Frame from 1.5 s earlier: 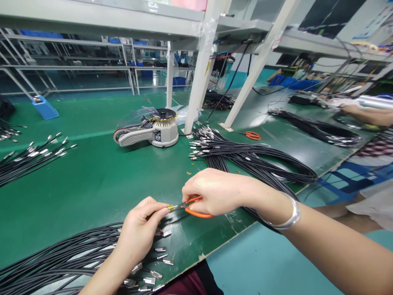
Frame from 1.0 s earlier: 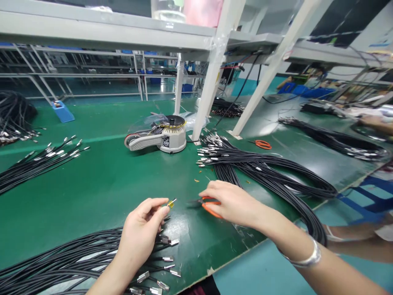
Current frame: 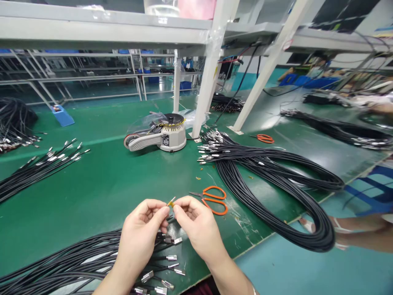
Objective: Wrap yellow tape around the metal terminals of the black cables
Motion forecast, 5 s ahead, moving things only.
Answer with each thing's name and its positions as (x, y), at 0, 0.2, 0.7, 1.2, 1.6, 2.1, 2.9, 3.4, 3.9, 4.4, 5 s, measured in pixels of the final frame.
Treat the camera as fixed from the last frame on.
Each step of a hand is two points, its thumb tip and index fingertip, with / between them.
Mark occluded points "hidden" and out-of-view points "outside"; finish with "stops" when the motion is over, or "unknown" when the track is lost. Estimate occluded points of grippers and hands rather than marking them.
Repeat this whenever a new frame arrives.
black cable with yellow-taped terminal: (170, 204) (169, 203) (164, 198) (168, 202) (171, 204) (171, 204) (177, 207) (182, 208) (182, 202) (184, 206) (180, 204)
left hand: (170, 206)/(168, 210) (168, 205)/(167, 209) (164, 201)/(163, 205) (168, 203)/(167, 208) (172, 201)/(172, 206) (179, 209)/(176, 205) (180, 208)/(182, 212) (186, 209)/(186, 203) (181, 205)/(188, 203) (180, 211)/(187, 199) (134, 221)/(141, 219)
right hand: (173, 205)/(172, 207) (171, 204)/(173, 208) (173, 201)/(171, 206) (180, 195)/(185, 186) (175, 194)/(181, 183) (176, 193)/(181, 184) (230, 228)/(231, 240) (207, 193)/(197, 192) (201, 195)/(193, 193) (187, 204)/(190, 209) (191, 197)/(194, 205)

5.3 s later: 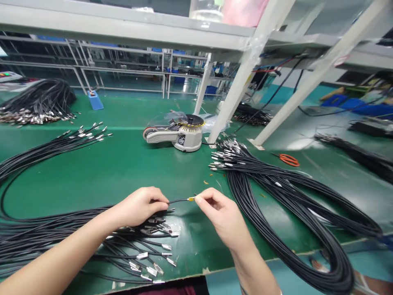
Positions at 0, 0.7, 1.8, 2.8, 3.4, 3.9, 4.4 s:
black cable with yellow-taped terminal: (186, 200) (190, 204) (190, 211) (192, 211) (191, 206) (179, 219) hidden
left hand: (168, 204)/(170, 209) (187, 206)/(194, 210) (188, 209)/(188, 217) (191, 211)/(194, 218) (191, 207)/(190, 219) (117, 196)/(122, 185) outside
right hand: (197, 196)/(198, 205) (197, 202)/(197, 210) (197, 212)/(198, 221) (197, 209)/(198, 215) (196, 207)/(194, 211) (189, 217)/(187, 221) unknown

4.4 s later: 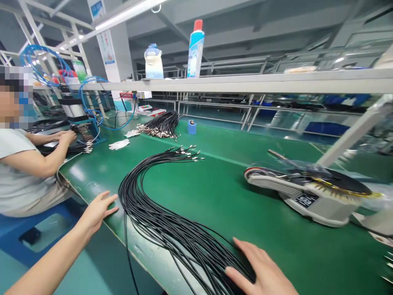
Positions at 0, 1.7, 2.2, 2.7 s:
bundle of black cables with metal terminals: hidden (132, 203) (137, 204) (141, 206)
left hand: (119, 196)/(114, 191) (165, 233)/(166, 224) unknown

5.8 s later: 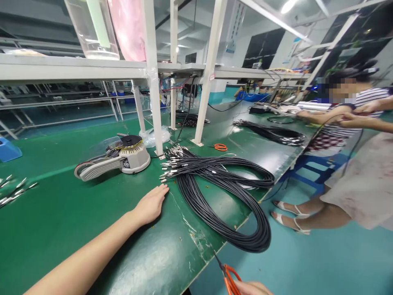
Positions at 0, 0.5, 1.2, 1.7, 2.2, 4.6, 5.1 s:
orange-handled scissors: hidden (203, 247) (166, 231) (162, 223) stops
left hand: (163, 197)/(168, 190) (147, 220)/(154, 209) (136, 207)/(137, 199) (127, 207)/(134, 209) (132, 214)/(134, 207) unknown

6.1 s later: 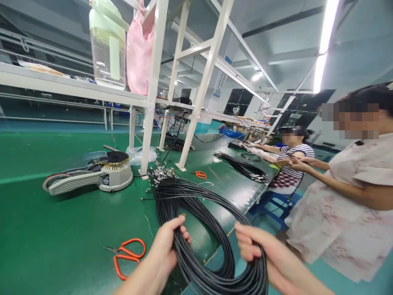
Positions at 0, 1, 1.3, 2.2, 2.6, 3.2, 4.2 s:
orange-handled scissors: (127, 256) (127, 256) (127, 256) (127, 256) (127, 256) (132, 253) (151, 210)
looped bundle of black cables with metal terminals: (218, 242) hidden outside outside outside outside outside
left hand: (184, 216)/(183, 223) outside outside outside unknown
right hand: (233, 229)/(246, 242) outside outside unknown

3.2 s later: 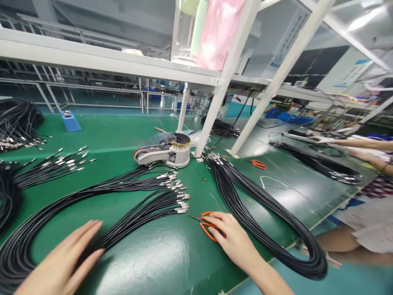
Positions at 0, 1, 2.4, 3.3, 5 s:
orange-handled scissors: (209, 225) (212, 192) stops
left hand: (111, 247)/(113, 217) (159, 213)/(159, 207) (162, 216)/(171, 209) (176, 231)/(185, 226) unknown
right hand: (211, 225)/(203, 219) (187, 189)/(182, 189) (188, 216)/(186, 218) (192, 230)/(190, 232) (195, 134)/(191, 137)

